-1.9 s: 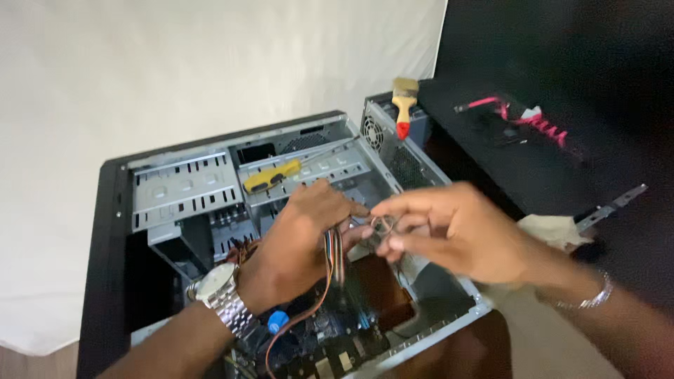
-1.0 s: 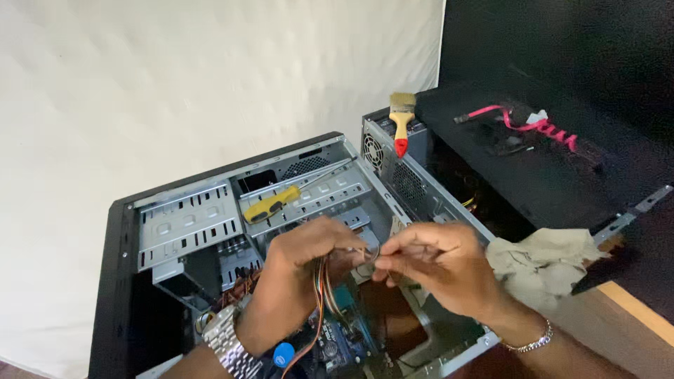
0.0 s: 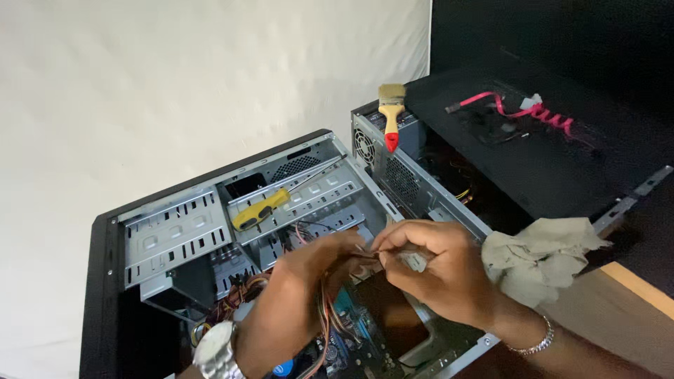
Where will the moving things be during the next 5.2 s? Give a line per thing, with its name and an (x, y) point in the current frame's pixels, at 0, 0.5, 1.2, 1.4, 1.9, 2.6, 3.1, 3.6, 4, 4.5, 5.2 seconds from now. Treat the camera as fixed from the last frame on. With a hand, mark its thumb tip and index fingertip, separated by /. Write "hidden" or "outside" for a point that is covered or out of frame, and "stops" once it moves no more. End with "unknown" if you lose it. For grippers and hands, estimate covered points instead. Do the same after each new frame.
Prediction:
thin black-and-white wire: (369, 253) (364, 262) (373, 259) (377, 258) (362, 238) (360, 263) (460, 291) (555, 294) (509, 283) (409, 273) (564, 355)
multicoloured ribbon cable bundle: (327, 311) (320, 307) (327, 319) (340, 327) (304, 291) (294, 296) (327, 329) (338, 352) (279, 303) (301, 317) (333, 329)
left hand: (367, 275)/(381, 250) (341, 243)/(342, 248) (365, 269)/(372, 265) (374, 273)/(384, 260) (337, 232)/(357, 225) (345, 256)/(364, 238) (350, 326)/(361, 235) (342, 323)/(374, 318) (328, 254)/(345, 243) (356, 298)/(369, 252) (336, 296)/(343, 305)
right hand: (383, 255)/(382, 260) (380, 267)/(389, 270) (376, 262)/(389, 269) (379, 263)/(391, 264) (374, 237)/(365, 234) (373, 282)/(369, 284) (473, 290)/(501, 287) (655, 320)/(638, 315) (537, 306)/(526, 298) (422, 285)/(433, 283) (525, 335)/(525, 342)

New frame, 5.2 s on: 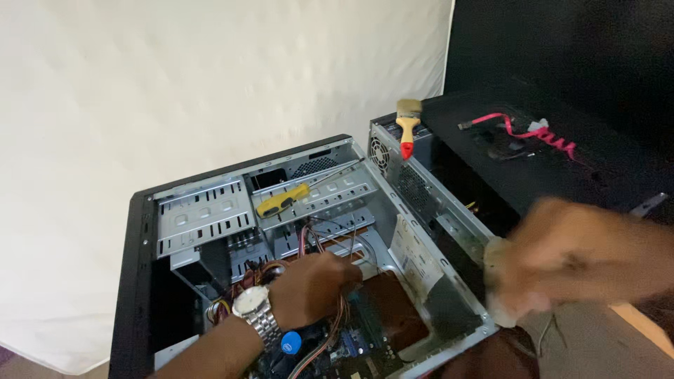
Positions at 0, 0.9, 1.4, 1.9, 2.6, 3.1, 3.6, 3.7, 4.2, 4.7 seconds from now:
thin black-and-white wire: (549, 321) hidden hidden hidden hidden (394, 241) (379, 260) (386, 294) (400, 270) (414, 245)
multicoloured ribbon cable bundle: (341, 314) (306, 253) (283, 249) (310, 273) (309, 281) (298, 297) (321, 307) (320, 310) (319, 309) (335, 276)
left hand: (346, 284)/(352, 293) (320, 214)/(331, 201) (307, 198)/(322, 194) (336, 231)/(342, 232) (325, 254)/(334, 231) (306, 297)/(340, 288) (311, 214)/(330, 241) (312, 220)/(338, 245) (310, 237)/(323, 239) (310, 232)/(322, 243)
right hand: (517, 302)/(517, 314) (343, 233)/(344, 234) (318, 240)/(324, 243) (335, 248)/(342, 247) (353, 262)/(339, 247) (361, 209)/(353, 206) (356, 226)/(345, 223) (346, 257)/(332, 250) (336, 345)/(374, 356) (406, 227)/(402, 246)

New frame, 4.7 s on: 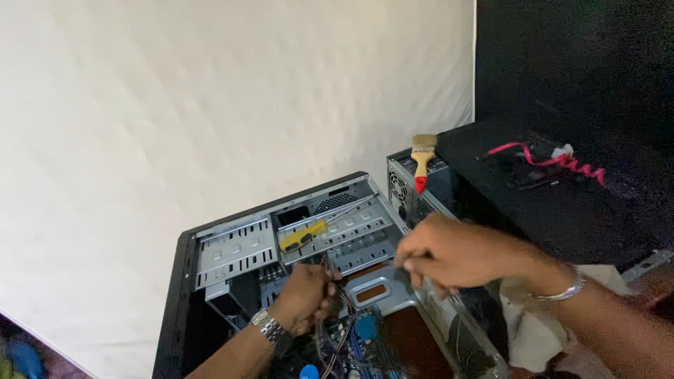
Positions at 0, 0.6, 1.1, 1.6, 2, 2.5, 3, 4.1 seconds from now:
thin black-and-white wire: (419, 284) hidden hidden hidden (321, 265) (306, 232) (285, 235) (332, 163)
multicoloured ribbon cable bundle: (345, 314) (339, 331) stops
left hand: (328, 269)/(340, 280) (305, 251)/(310, 262) (319, 270)/(321, 282) (327, 272)/(332, 292) (298, 265)/(301, 279) (295, 254)/(296, 263) (292, 234)/(296, 245) (298, 236)/(299, 239)
right hand: (410, 266)/(408, 285) (390, 304)/(396, 320) (355, 269)/(351, 275) (345, 275)/(361, 287) (341, 267)/(353, 278) (309, 222)/(328, 226) (293, 239)/(285, 226) (342, 193)/(323, 174)

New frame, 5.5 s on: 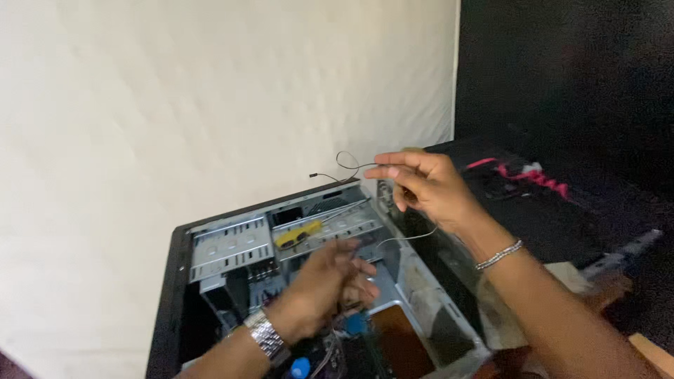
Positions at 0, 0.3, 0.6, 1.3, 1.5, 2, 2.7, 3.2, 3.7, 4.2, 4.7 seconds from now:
thin black-and-white wire: (375, 165) (427, 157) (478, 258) (282, 230) (330, 148) (333, 182) (330, 204) (287, 267) (274, 365) hidden hidden
red, orange and yellow power cable bundle: (290, 302) (290, 302) (290, 302) (290, 302) (290, 302) (290, 302) (292, 297) (267, 307) (257, 309) (253, 309) (259, 304)
left hand: (354, 263)/(361, 245) (422, 286)/(409, 266) (394, 240)/(375, 265) (242, 269)/(253, 272) (247, 240)/(263, 226) (274, 295)/(263, 301) (292, 305)/(271, 285) (259, 312)/(247, 328) (242, 309)/(255, 304) (243, 297)/(241, 306) (242, 294)/(231, 306)
right hand: (388, 170)/(375, 163) (461, 165)/(440, 153) (447, 177)/(428, 162) (356, 216)/(315, 196) (342, 126)/(337, 120) (331, 162)/(324, 166) (303, 218)/(293, 216) (298, 265)/(287, 268) outside (288, 360)/(297, 361) (286, 347)/(297, 354)

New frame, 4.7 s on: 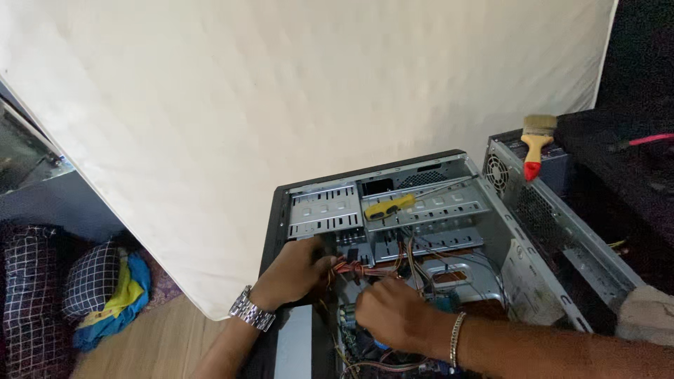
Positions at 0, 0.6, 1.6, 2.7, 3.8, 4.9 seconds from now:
thin black-and-white wire: hidden hidden (340, 289) (343, 256) (338, 280) (339, 294)
red, orange and yellow power cable bundle: (349, 268) (349, 277) (359, 286) (356, 277) (354, 287) (330, 286)
left hand: (334, 256)/(323, 265) (344, 280)/(346, 274) (347, 300)/(340, 289) (345, 286)/(346, 275) (340, 299)/(347, 279) (334, 274)/(332, 292)
right hand: (370, 313)/(380, 322) (356, 313)/(373, 321) (350, 275)/(373, 275) (350, 234)/(340, 229) (367, 252)/(357, 257) (342, 294)/(338, 290)

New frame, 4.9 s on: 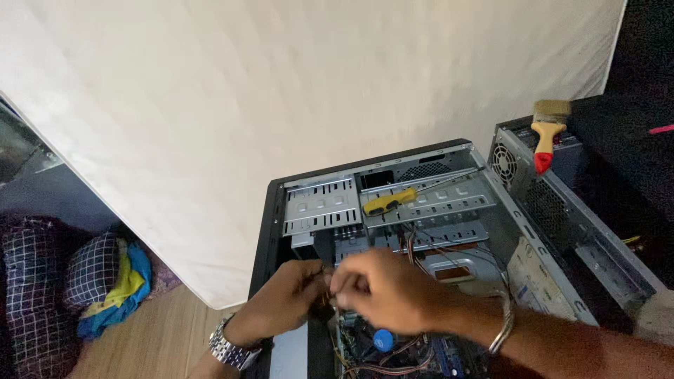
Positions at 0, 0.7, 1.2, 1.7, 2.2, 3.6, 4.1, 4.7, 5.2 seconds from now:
thin black-and-white wire: (335, 300) (328, 267) (335, 290) (328, 291) (340, 309) (327, 285) (329, 290) (331, 296) (324, 292)
red, orange and yellow power cable bundle: (325, 291) (341, 282) (353, 291) (349, 295) (350, 289) (346, 288) (351, 290) (347, 283) (343, 279)
left hand: (329, 277)/(327, 297) (317, 260)/(309, 283) (338, 320)/(345, 286) (339, 299)/(334, 301) (335, 293)/(347, 284) (334, 303)/(336, 279) (335, 293)/(334, 293) (332, 293)/(335, 292) (325, 282)/(326, 282)
right hand: (337, 303)/(333, 297) (332, 242)/(325, 239) (344, 269)/(348, 276) (382, 267)/(376, 275) outside/(340, 339) (332, 255)/(356, 267) (373, 258)/(383, 277) (342, 355)/(355, 342) (342, 363)/(329, 337)

